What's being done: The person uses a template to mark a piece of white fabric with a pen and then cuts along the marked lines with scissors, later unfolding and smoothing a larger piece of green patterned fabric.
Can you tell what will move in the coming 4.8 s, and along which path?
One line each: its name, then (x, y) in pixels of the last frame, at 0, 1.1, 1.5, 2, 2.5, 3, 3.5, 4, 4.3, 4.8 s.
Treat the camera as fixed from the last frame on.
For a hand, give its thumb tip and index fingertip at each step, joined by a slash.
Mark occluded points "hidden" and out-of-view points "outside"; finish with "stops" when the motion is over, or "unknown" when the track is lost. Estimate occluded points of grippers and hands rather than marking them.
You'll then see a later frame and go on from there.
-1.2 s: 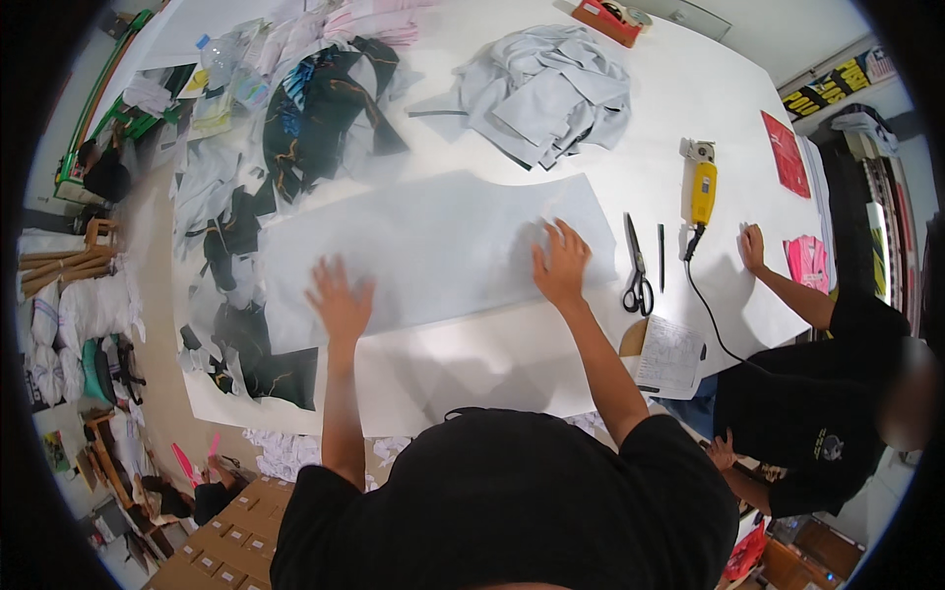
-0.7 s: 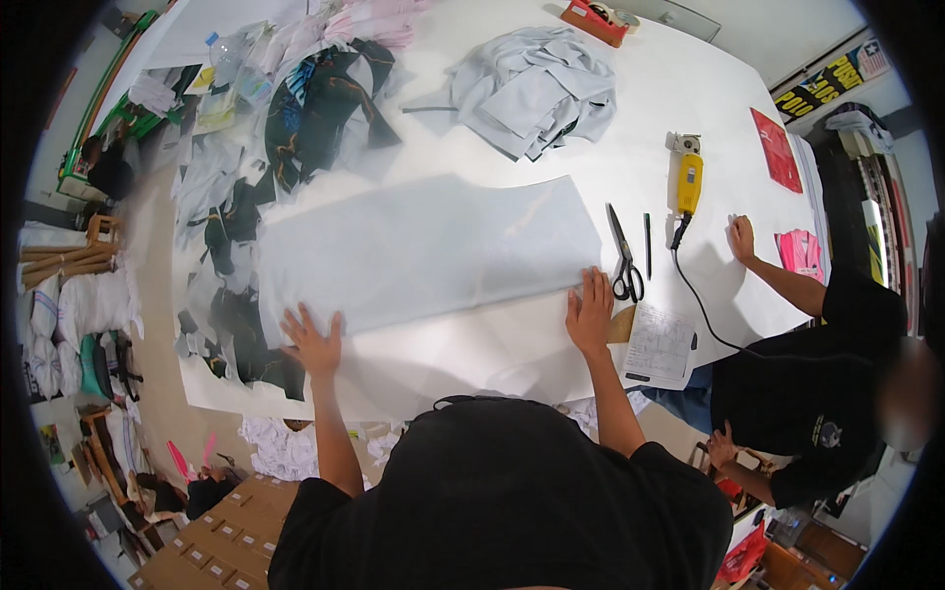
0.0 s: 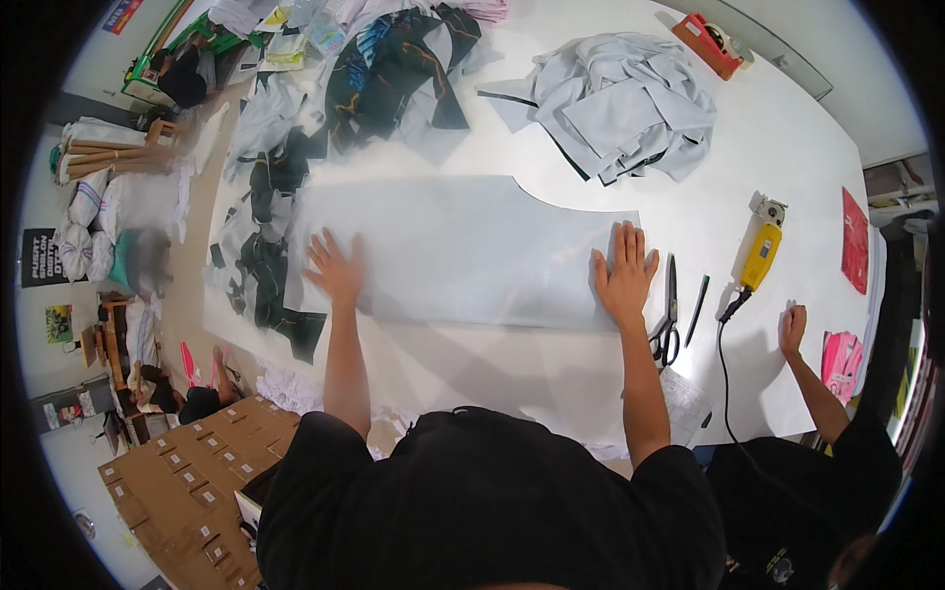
dark green pen: (697, 310) (697, 310) (697, 310) (709, 322) (679, 439) (674, 396) (660, 352) (642, 323) (674, 323) (671, 319)
brown cardboard template: (645, 381) (645, 381) (645, 381) (645, 381) (645, 379) (644, 376) (617, 349) (614, 324) (621, 313) (628, 310)
left hand: (357, 241)/(323, 231) (394, 235)/(359, 215) (400, 237)/(363, 217) (560, 324)/(558, 288) (629, 389)/(636, 361) (630, 373)/(627, 352) (590, 340)/(593, 320) (601, 343)/(597, 295) (606, 335)/(607, 293) (608, 327)/(615, 286)
right hand: (601, 256)/(621, 228) (622, 296)/(646, 274) (643, 333)/(661, 317) (711, 317)/(713, 320) (680, 427)/(680, 414) (665, 388)/(680, 380) (634, 347)/(653, 327) (624, 319)/(638, 300) (661, 319)/(672, 304) (656, 316)/(666, 301)

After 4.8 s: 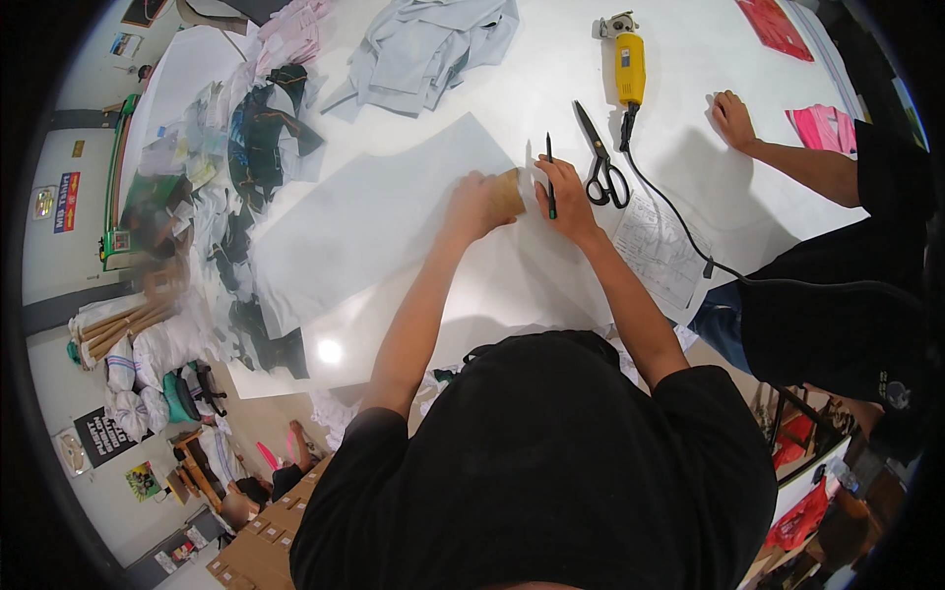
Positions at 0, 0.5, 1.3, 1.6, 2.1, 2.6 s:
right hand: (543, 184)/(541, 165) (537, 186)/(537, 164) (531, 188)/(534, 164) (524, 190)/(533, 164) (525, 192)/(532, 163) (519, 198)/(531, 164)

